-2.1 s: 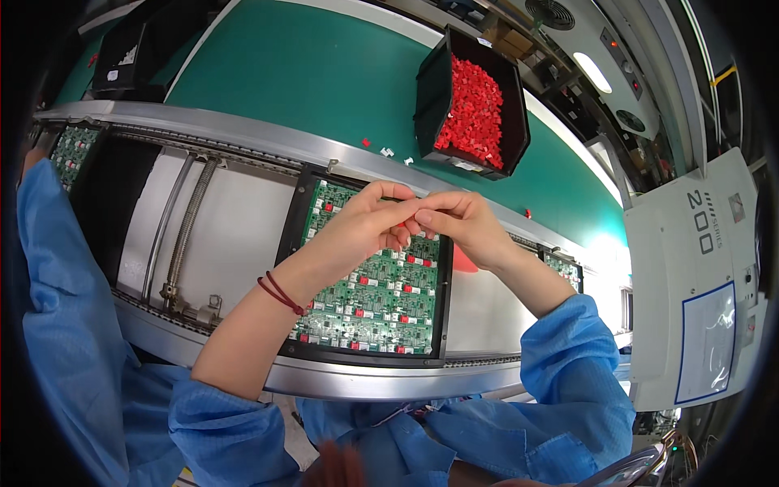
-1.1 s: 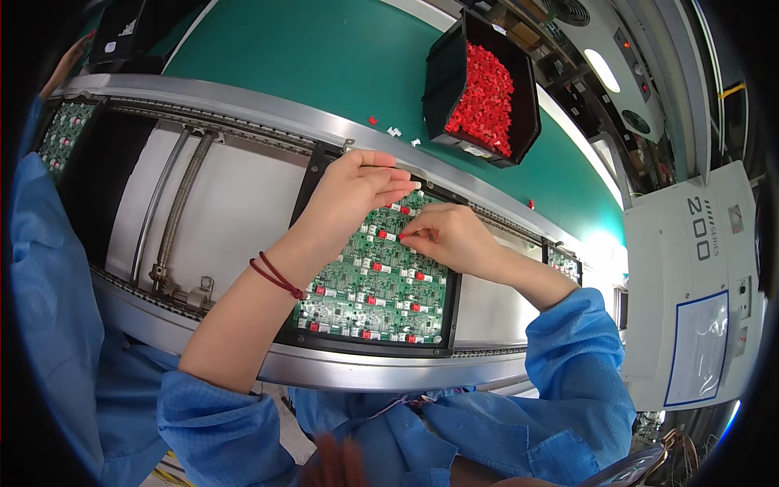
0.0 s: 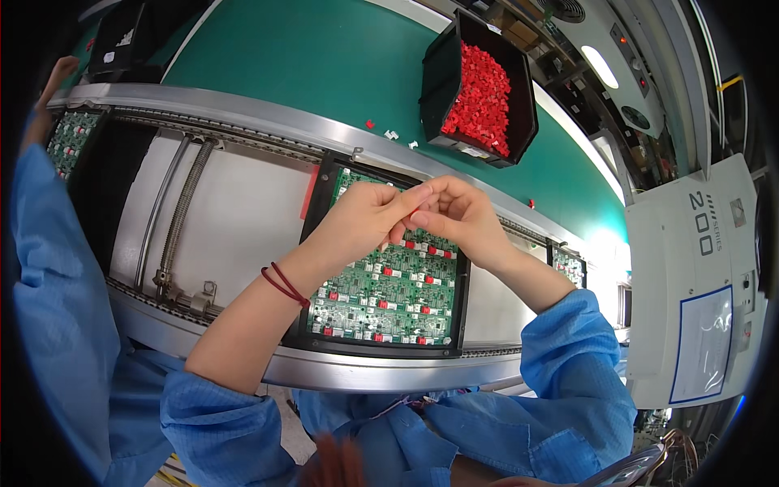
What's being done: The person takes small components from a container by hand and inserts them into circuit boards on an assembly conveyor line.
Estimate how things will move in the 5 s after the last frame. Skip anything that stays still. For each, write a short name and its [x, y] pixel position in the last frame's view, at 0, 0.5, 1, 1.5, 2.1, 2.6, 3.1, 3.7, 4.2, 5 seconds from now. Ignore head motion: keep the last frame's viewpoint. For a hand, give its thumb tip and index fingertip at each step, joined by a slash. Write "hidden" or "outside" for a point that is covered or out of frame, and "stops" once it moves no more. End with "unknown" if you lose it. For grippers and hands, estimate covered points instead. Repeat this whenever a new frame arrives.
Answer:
black tray of green circuit boards: [388, 257] [388, 257] [388, 257] [388, 257] [380, 254] [365, 254] stops
small red connector: [420, 209] [424, 207] [454, 265] [441, 272] [422, 280] stops
small red connector: hidden hidden hidden hidden hidden [466, 247] [452, 240] [429, 311] [421, 307] [418, 311]
left hand: [426, 189]/[410, 231] [379, 188]/[385, 187] [395, 175]/[392, 193] [396, 188]/[390, 206] [383, 195]/[376, 204] [477, 239]/[475, 256] [457, 232]/[457, 250] [441, 202]/[434, 199] [430, 210]/[427, 203] [410, 192]/[408, 195]
right hand: [416, 217]/[410, 197] [422, 220]/[421, 209] [456, 274]/[454, 263] [444, 276]/[444, 270] [459, 259]/[460, 245] [478, 268]/[468, 254] [459, 249]/[461, 234] [441, 322]/[440, 314] [432, 313]/[433, 306] [462, 125]/[462, 110]

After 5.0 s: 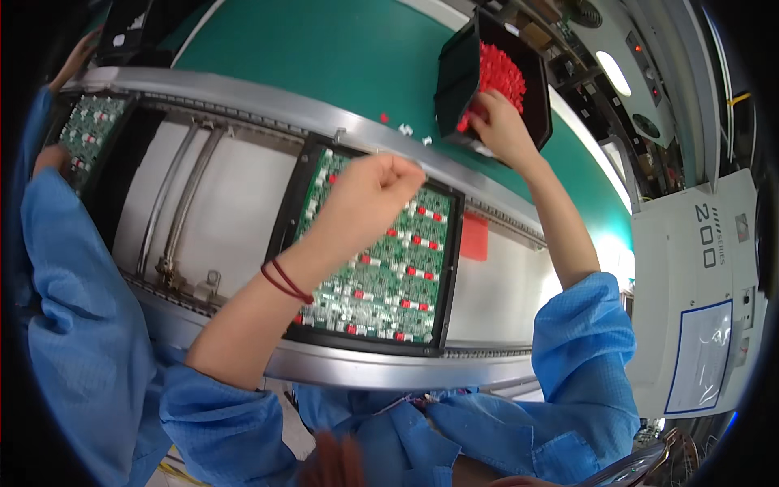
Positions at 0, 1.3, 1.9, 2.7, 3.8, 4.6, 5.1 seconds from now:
handful of red connectors: [477, 110] [391, 242] [374, 232] [369, 216] hidden hidden hidden
small red connector: hidden hidden [399, 213] [420, 301] [404, 292] [456, 236] [483, 206]
left hand: [416, 181]/[414, 185] [406, 175]/[429, 224] [391, 176]/[410, 223] [394, 192]/[393, 205] [375, 191]/[381, 203] [552, 482]/[511, 448] [463, 174]/[469, 163]
right hand: [470, 119]/[471, 104] [404, 251]/[396, 234] [393, 229]/[389, 211] [428, 306]/[422, 291] [406, 302]/[403, 275] [570, 419]/[581, 388] [497, 209]/[495, 205]

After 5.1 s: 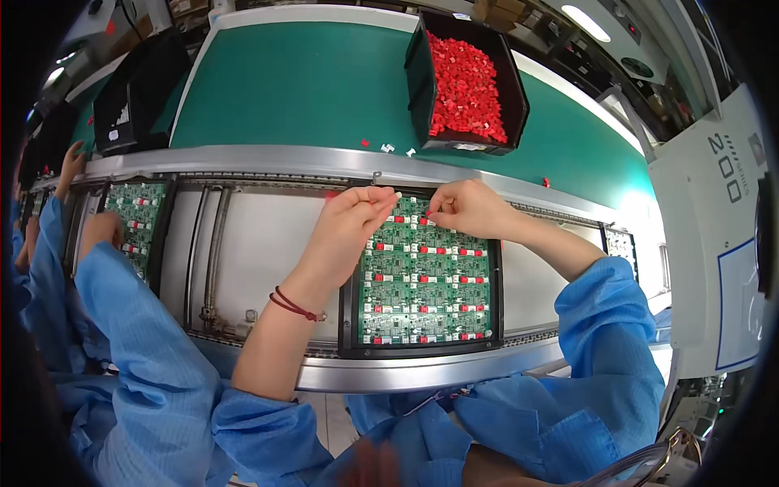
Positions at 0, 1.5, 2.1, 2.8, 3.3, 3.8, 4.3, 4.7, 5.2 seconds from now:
small red connector: hidden hidden hidden hidden [375, 302] [544, 296] [542, 305] [567, 351] [564, 357]
left hand: [376, 209]/[386, 194] [382, 224]/[394, 228] [297, 295]/[327, 334] [241, 473]/[254, 472] [284, 333]/[296, 316] [522, 246]/[514, 245] [521, 254]/[518, 248] [542, 311]/[538, 304] [538, 335]/[535, 332]
right hand: [437, 221]/[440, 215] [430, 275]/[427, 266] [302, 332]/[300, 295] [304, 434]/[310, 415] [362, 351]/[364, 339] [551, 299]/[551, 294] [549, 311]/[550, 307] [570, 360]/[574, 358] [570, 368]/[576, 367]

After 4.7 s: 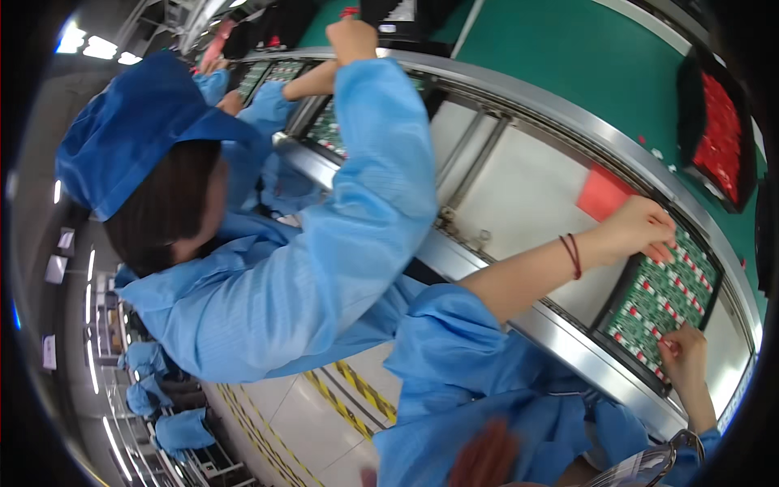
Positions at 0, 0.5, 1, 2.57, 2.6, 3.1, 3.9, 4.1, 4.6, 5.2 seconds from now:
small red connector: [665, 345] [664, 347] hidden hidden hidden hidden [617, 288] stops
small red connector: hidden hidden hidden [670, 280] [670, 280] [692, 277] [617, 293] [613, 291] stops
left hand: [669, 231]/[670, 234] [660, 244]/[659, 250] [667, 222]/[662, 228] [667, 278]/[672, 279] [667, 277]/[673, 277] [687, 260]/[686, 255] [654, 201]/[656, 206] [651, 202]/[653, 207] [647, 200]/[647, 203] [639, 196]/[640, 199]
right hand: [664, 347]/[668, 344] [659, 358]/[664, 357] [711, 323]/[710, 324] [669, 292]/[675, 261] [670, 290]/[675, 261] [676, 271]/[679, 260] [622, 287]/[628, 283] [618, 285]/[624, 282] [617, 282]/[622, 280] [612, 279]/[620, 279]

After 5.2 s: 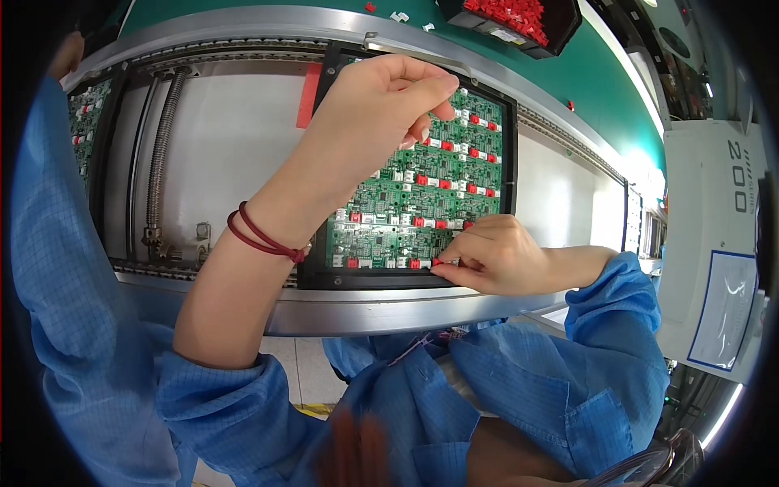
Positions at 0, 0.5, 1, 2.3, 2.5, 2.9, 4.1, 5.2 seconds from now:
small red connector: [436, 262] [438, 262] [437, 263] [451, 258] stops
small red connector: hidden hidden hidden outside outside [336, 91] hidden hidden
left hand: [454, 81]/[453, 88] [438, 76]/[437, 86] [416, 72]/[410, 94] outside outside outside [98, 49]/[171, 24] unknown
right hand: [443, 272]/[459, 263] [437, 270]/[450, 261] [429, 270]/[443, 262] outside outside [347, 97]/[342, 81] [144, 99]/[125, 62] unknown

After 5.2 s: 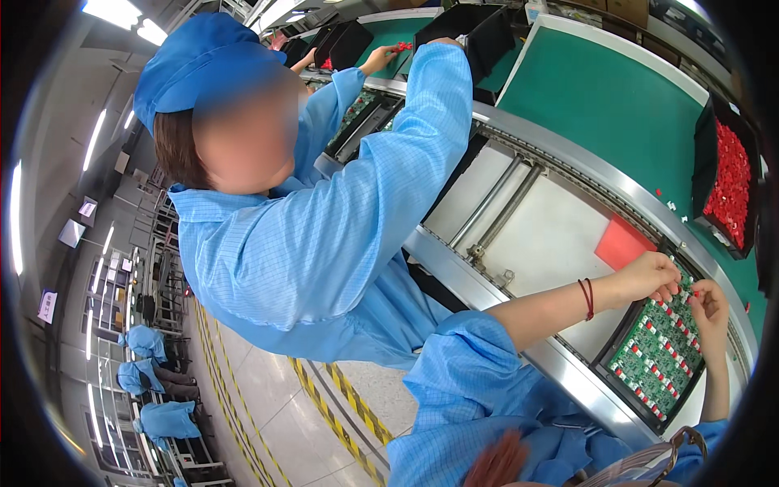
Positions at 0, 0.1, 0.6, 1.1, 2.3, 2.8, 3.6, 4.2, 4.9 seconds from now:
black tray of green circuit boards: [657, 347] [657, 347] [657, 347] [657, 347] [657, 347] [657, 347] [703, 288] [683, 270] [681, 280]
handful of red connectors: hidden hidden hidden hidden hidden hidden [717, 163] [719, 160] [723, 181]
left hand: [675, 271]/[676, 281] [675, 272]/[676, 280] [685, 273]/[686, 278] [704, 255]/[705, 258] [697, 245]/[698, 248] [695, 237]/[696, 240] [682, 275]/[671, 271] [686, 244]/[666, 246] [684, 222]/[682, 236]
right hand: [693, 302]/[694, 293] [693, 303]/[694, 294] [703, 303]/[705, 294] [709, 293]/[708, 286] [697, 297]/[699, 290] [698, 289]/[701, 283] [716, 171]/[719, 158] [718, 171]/[721, 160] [718, 186]/[719, 177]

